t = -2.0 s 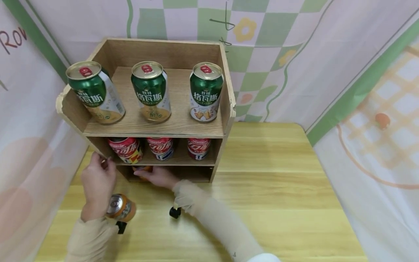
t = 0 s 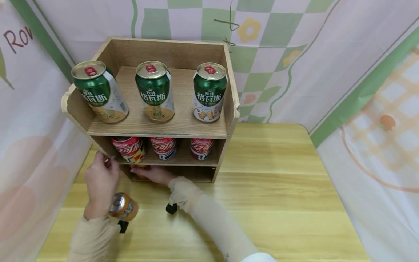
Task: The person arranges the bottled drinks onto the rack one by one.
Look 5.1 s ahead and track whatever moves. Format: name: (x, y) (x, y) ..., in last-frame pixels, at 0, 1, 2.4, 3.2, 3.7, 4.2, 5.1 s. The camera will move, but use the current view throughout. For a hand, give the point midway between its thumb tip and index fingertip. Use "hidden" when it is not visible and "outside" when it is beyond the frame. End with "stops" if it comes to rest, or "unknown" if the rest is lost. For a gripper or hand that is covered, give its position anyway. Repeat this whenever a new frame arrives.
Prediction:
left hand: (119, 156) (119, 157) (119, 158) (118, 163) (120, 184) (128, 202) (131, 205)
right hand: (143, 161) (165, 164) (160, 186) (198, 183) (228, 176) (225, 167) (221, 164)

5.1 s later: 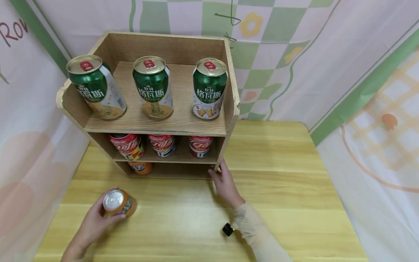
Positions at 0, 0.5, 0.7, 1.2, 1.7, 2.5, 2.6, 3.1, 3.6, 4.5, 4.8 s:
orange soda can: (120, 203) (124, 199) (129, 198) (141, 190) (155, 181) (165, 172) (165, 173) (167, 170) stops
left hand: (130, 202) (134, 198) (138, 195) (148, 187) (162, 179) (172, 168) (172, 166) (175, 164) stops

